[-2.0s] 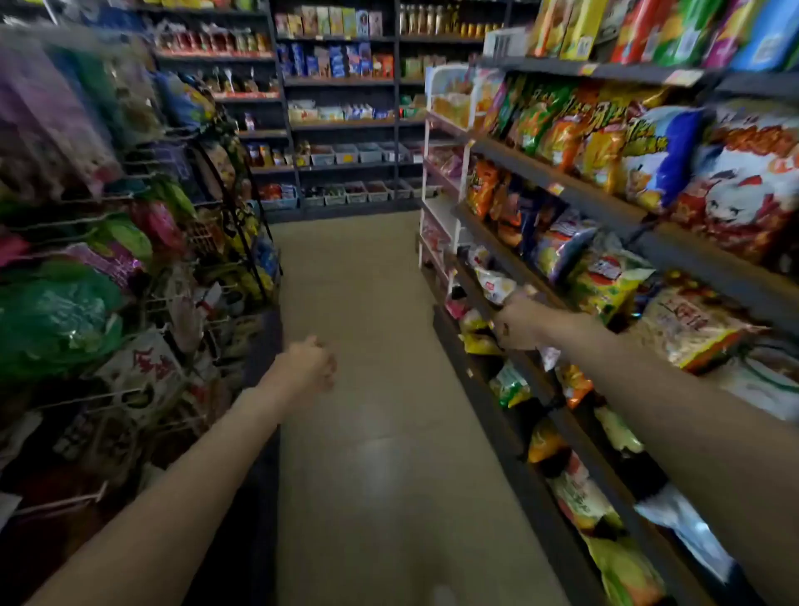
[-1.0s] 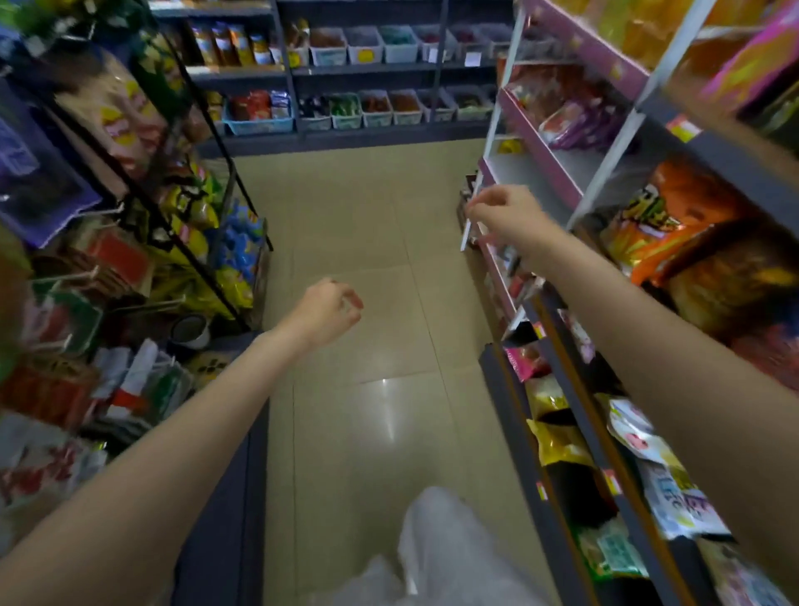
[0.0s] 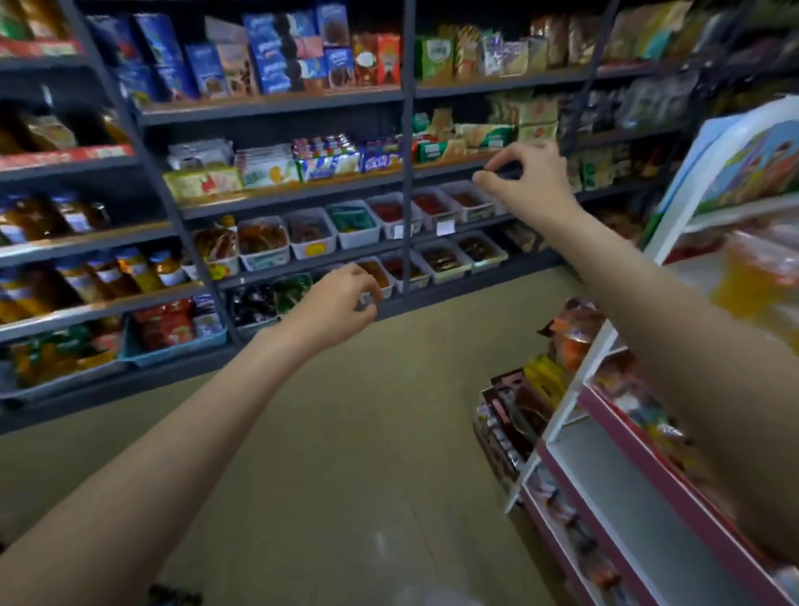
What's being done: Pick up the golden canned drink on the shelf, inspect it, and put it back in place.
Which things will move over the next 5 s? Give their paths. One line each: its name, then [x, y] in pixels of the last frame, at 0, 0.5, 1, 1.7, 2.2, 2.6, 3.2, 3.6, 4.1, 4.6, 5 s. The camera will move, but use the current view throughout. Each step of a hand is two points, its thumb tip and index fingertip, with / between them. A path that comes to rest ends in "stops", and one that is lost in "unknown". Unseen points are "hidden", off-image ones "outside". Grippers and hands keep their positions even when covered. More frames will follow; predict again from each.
left hand: [378, 295]/[383, 291] [402, 137]/[405, 138] [501, 90]/[504, 94] [627, 40]/[632, 36] [621, 1]/outside outside outside outside outside outside outside
right hand: [478, 164]/[486, 167] [458, 71]/[465, 77] [563, 67]/[571, 77] [673, 24]/[681, 26] outside outside outside outside outside outside outside

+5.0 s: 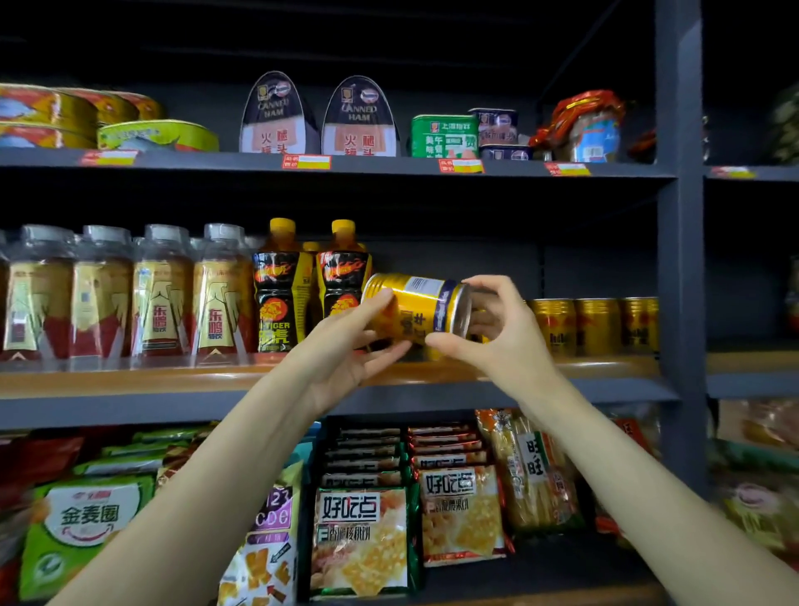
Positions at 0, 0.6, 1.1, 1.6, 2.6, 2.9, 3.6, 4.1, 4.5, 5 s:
golden Red Bull can: [417, 309] [434, 293] [408, 304] [414, 311] [463, 309] [577, 309] [741, 306] [723, 324] stops
left hand: [395, 297]/[401, 304] [411, 296]/[390, 245] [403, 287]/[382, 257] [407, 285]/[407, 264] [420, 334]/[430, 299] [521, 328]/[535, 298] [617, 321]/[611, 284] [581, 311]/[581, 276] [394, 326]/[391, 291] [355, 329]/[362, 294]
right hand: [424, 337]/[459, 281] [424, 341]/[463, 269] [409, 349]/[427, 292] [430, 330]/[419, 316] [442, 363]/[475, 273] [540, 360]/[585, 270] [712, 329]/[731, 277] [735, 257]/[749, 231] [507, 283]/[516, 254] [391, 328]/[387, 281]

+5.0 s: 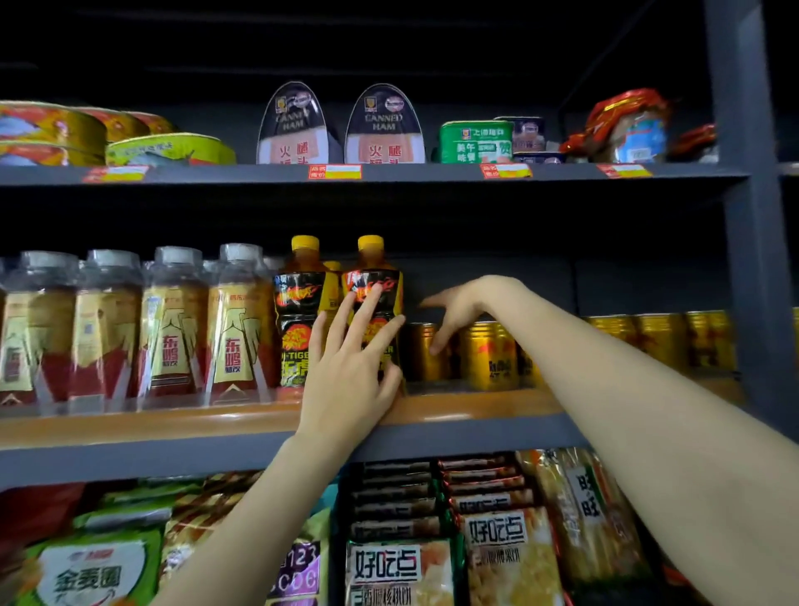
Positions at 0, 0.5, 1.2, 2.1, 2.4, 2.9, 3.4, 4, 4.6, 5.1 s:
golden Red Bull can: [428, 352] [424, 313] [479, 312] [463, 315] [465, 310] [456, 322] [454, 336] [404, 328] [492, 347] outside
left hand: [391, 356]/[396, 315] [390, 358]/[396, 316] [490, 345]/[456, 311] [431, 341]/[419, 289] [399, 318]/[422, 310] [450, 375]/[419, 290] [418, 371]/[417, 345] [440, 384]/[378, 322] [500, 395]/[458, 305] [747, 330]/[725, 286]
right hand: [425, 353]/[415, 300] [412, 329]/[405, 287] [474, 283]/[499, 263] [488, 285]/[472, 277] [484, 286]/[474, 265] [490, 292]/[485, 276] [483, 309]/[478, 283] [429, 332]/[438, 284] [530, 323]/[521, 323] outside

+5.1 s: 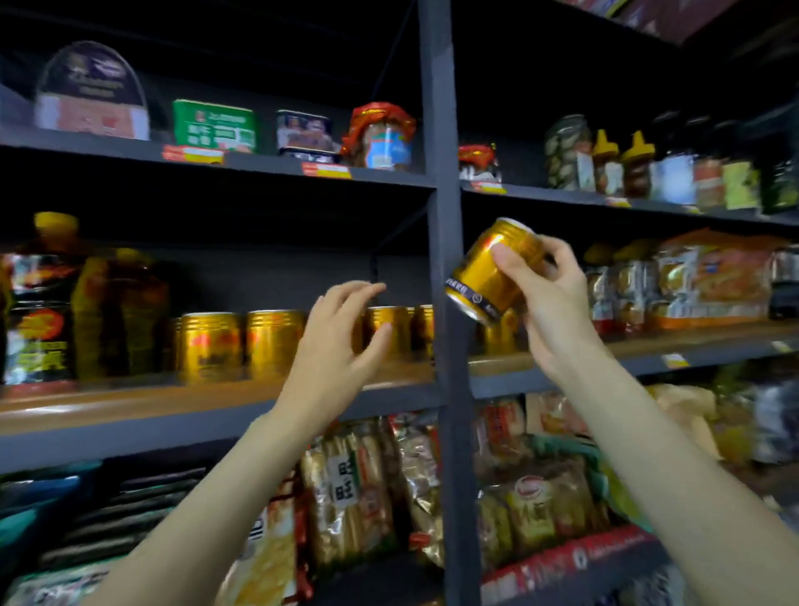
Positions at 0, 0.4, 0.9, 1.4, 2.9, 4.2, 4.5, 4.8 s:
golden Red Bull can: [496, 270] [530, 294] [508, 322] stops
golden Red Bull can: hidden hidden hidden hidden [102, 294] outside outside outside
left hand: [391, 318]/[386, 280] [415, 313]/[405, 307] [410, 319]/[399, 304] [247, 339]/[251, 310] [45, 344]/[74, 287] outside/[40, 311] outside [21, 382]/[2, 319]
right hand: [491, 249]/[517, 240] [506, 281]/[530, 265] [486, 314]/[509, 294] [368, 237]/[373, 229] [119, 300]/[123, 243] outside/[58, 232] [2, 287]/[100, 272] outside

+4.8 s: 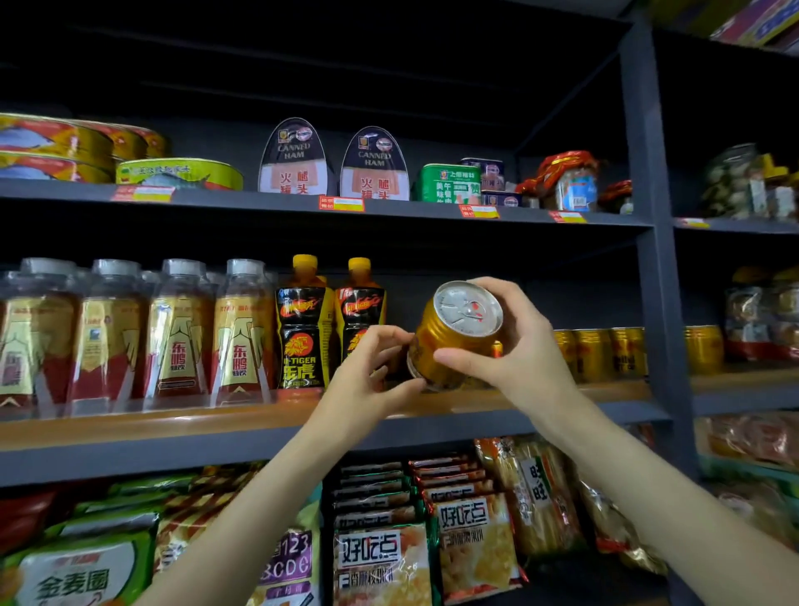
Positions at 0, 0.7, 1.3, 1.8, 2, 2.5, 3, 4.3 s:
golden Red Bull can: [454, 334] [435, 329] [649, 323] outside [755, 328] [746, 347] stops
golden Red Bull can: hidden hidden [441, 355] [441, 355] [441, 355] [441, 355] [441, 355] [408, 357]
left hand: [425, 383]/[416, 339] [458, 373]/[409, 317] [585, 360]/[586, 326] [722, 342]/[702, 329] [711, 356]/[689, 346] [676, 337]/[661, 306] [398, 337]/[392, 304] [374, 335]/[379, 299]
right hand: [431, 358]/[462, 287] [476, 326]/[455, 324] [671, 300]/[619, 304] [761, 286]/[792, 266] [720, 320]/[742, 297] [736, 290]/[737, 268] [460, 318]/[462, 297] [401, 331]/[393, 333]

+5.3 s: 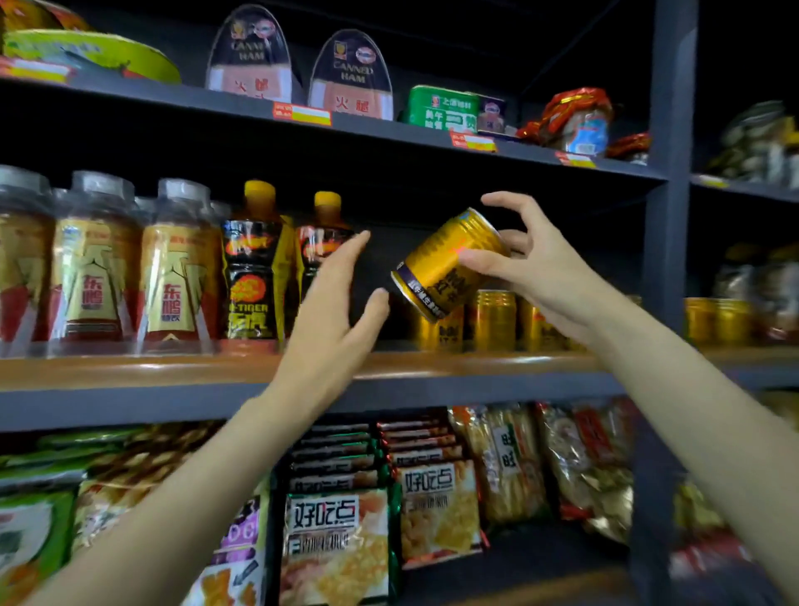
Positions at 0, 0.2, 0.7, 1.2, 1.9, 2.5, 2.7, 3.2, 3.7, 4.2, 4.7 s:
golden Red Bull can: [449, 265] [452, 305] [548, 328] [790, 292] [781, 302] [798, 296] outside outside outside [798, 296] [528, 269]
left hand: [392, 286]/[377, 231] [431, 313]/[427, 296] [492, 337]/[501, 335] [755, 325]/[694, 283] [752, 354]/[703, 286] [791, 345]/[736, 266] [756, 306]/[719, 283] [798, 314]/[690, 273] [796, 343]/outside [734, 312]/[667, 308] [435, 323]/[445, 275]
right hand: [460, 256]/[474, 197] [474, 291]/[479, 243] [549, 289]/[529, 276] [741, 268]/[700, 273] [762, 310]/[716, 291] [777, 268]/[687, 284] [791, 267]/[706, 264] [767, 268]/[696, 266] outside/[714, 279] [794, 299]/[720, 254] [495, 311]/[523, 228]

